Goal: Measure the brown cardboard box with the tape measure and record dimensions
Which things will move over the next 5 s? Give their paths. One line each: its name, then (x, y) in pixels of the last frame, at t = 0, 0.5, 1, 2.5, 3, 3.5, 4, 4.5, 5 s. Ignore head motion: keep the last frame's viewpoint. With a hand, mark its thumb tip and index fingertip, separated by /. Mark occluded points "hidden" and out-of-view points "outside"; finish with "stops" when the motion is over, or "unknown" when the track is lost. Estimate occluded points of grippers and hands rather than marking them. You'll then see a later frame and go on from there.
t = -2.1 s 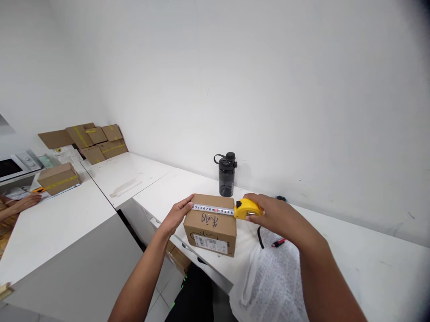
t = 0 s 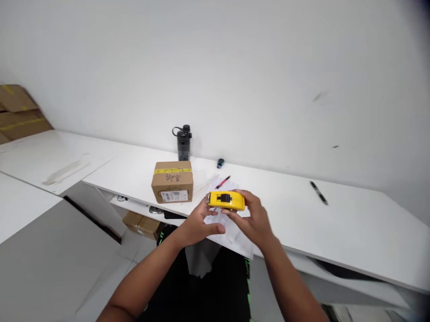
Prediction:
yellow tape measure: (226, 200) (217, 167) (219, 174) (220, 174) (220, 174) (219, 173) (219, 175) (221, 174) (211, 197)
red and black pen: (223, 182) (222, 182) hidden (250, 191) (252, 191) (252, 190) (252, 191) (248, 189) (227, 183)
left hand: (224, 226)/(220, 195) (219, 168)/(214, 166) (222, 174)/(213, 169) (219, 171)/(218, 164) (220, 173)/(219, 167) (216, 170)/(216, 163) (215, 170)/(217, 164) (216, 171)/(218, 164) (208, 206)/(213, 195)
right hand: (227, 211)/(233, 189) (231, 177)/(228, 174) unknown

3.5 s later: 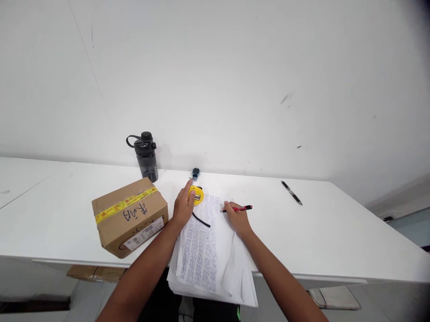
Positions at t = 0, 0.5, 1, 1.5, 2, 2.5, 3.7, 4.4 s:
yellow tape measure: (197, 195) (197, 197) (200, 196) (199, 289) (108, 234) (150, 199) (161, 180) (145, 230)
red and black pen: (237, 208) (238, 209) (231, 206) (209, 204) stops
left hand: (194, 192)/(192, 181) (192, 192)/(192, 182) (194, 193)/(195, 182) outside/(205, 312) (63, 293)/(73, 289) (64, 252)/(60, 264) (91, 223)/(90, 241) (128, 188)/(123, 197)
right hand: (225, 202)/(223, 212) (225, 202)/(224, 213) (230, 202)/(231, 193) (230, 248)/(179, 236) (77, 243)/(116, 221) (136, 199)/(153, 198) (154, 192)/(154, 173) (135, 252)/(134, 244)

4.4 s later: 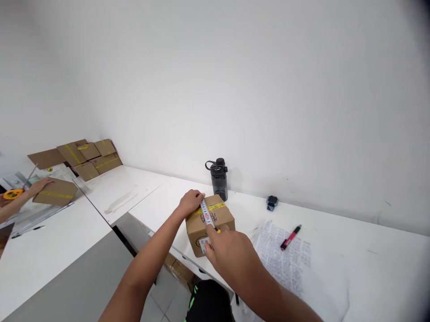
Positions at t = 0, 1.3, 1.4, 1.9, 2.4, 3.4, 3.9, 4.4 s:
yellow tape measure: (216, 233) (207, 237) (207, 240) (208, 232) (221, 201) (220, 194) (201, 213) (221, 204)
brown cardboard box with shipping labels: (210, 224) (210, 224) (210, 224) (210, 224) (210, 224) (197, 229) (185, 233) (185, 233)
left hand: (206, 196)/(202, 202) (205, 197)/(200, 202) (205, 197)/(200, 202) (206, 198)/(201, 203) (206, 176)/(202, 184) unknown
right hand: (210, 242)/(209, 238) (201, 240)/(208, 229) (202, 242)/(208, 232) (202, 229)/(208, 225) (222, 208)/(225, 192) (219, 200)/(234, 176) (204, 222)/(205, 200) (220, 206)/(216, 197)

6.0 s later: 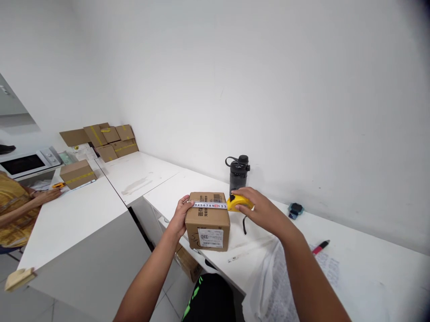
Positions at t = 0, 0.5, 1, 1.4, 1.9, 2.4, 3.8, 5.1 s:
yellow tape measure: (240, 202) (238, 202) (238, 201) (240, 196) (237, 194) (236, 192) (233, 202) (235, 204)
brown cardboard box with shipping labels: (208, 221) (208, 222) (203, 221) (204, 219) (209, 221) (215, 217) stops
red and black pen: (319, 249) (319, 249) (313, 248) (310, 248) (335, 266) (356, 283) (374, 291) (380, 293)
right hand: (240, 204)/(231, 193) (237, 204)/(230, 192) (266, 201)/(262, 187) (326, 251)/(311, 240) (352, 263)/(341, 250) (360, 271)/(353, 253) (342, 264)/(334, 276) (347, 266)/(337, 276)

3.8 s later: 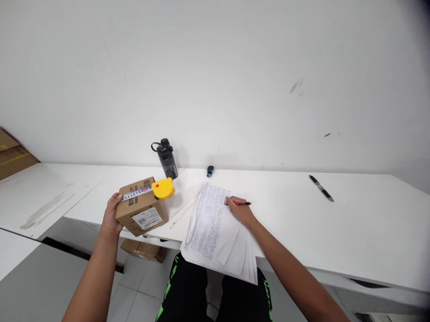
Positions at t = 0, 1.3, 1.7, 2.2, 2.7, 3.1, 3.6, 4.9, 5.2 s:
brown cardboard box with shipping labels: (141, 207) (141, 207) (141, 207) (142, 207) (135, 218) (135, 218) (137, 220) (139, 209) (138, 208)
red and black pen: (239, 204) (241, 204) (241, 204) (242, 204) (223, 203) stops
left hand: (123, 197)/(118, 194) (123, 197)/(118, 195) (123, 197)/(118, 195) (123, 197)/(117, 196) (119, 203)/(114, 203) (118, 205)/(113, 205) (118, 205)/(114, 206) (122, 198)/(116, 198) (123, 198)/(116, 198)
right hand: (227, 198)/(226, 207) (229, 198)/(227, 206) (229, 198)/(227, 207) (229, 198)/(228, 207) (234, 202)/(230, 193) (173, 200)/(161, 191) (166, 192)/(163, 185) (163, 185)/(163, 177) (157, 191)/(164, 181)

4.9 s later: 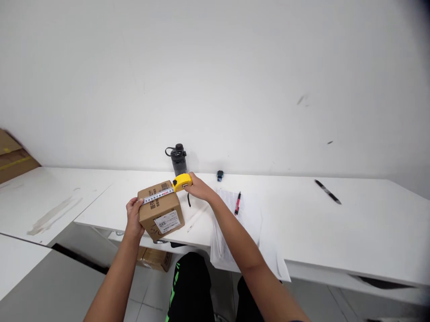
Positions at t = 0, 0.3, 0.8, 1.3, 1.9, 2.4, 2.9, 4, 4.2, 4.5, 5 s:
yellow tape measure: (182, 182) (181, 183) (184, 187) (181, 188) (180, 188) (178, 196) (185, 244) (177, 229) (184, 237) (201, 234) (177, 233)
brown cardboard box with shipping labels: (161, 210) (160, 209) (162, 214) (159, 216) (158, 216) (157, 220) (157, 220) (157, 220) (157, 221) (152, 212) (163, 217)
left hand: (143, 199)/(135, 199) (143, 200)/(136, 200) (143, 203)/(136, 204) (142, 205)/(136, 205) (141, 204)/(137, 204) (124, 205)/(126, 212) (155, 180)/(154, 183) (166, 195)/(166, 202) (172, 202)/(175, 208) (151, 224)/(142, 196) (144, 231)/(131, 216)
right hand: (184, 187)/(183, 178) (181, 192)/(184, 182) (181, 184)/(186, 186) (178, 183)/(183, 186) (179, 184)/(183, 186) (173, 202)/(182, 190) (169, 251)/(181, 242) (174, 239)/(178, 217) (178, 246)/(187, 224) (192, 237)/(205, 221) (168, 236)/(184, 214)

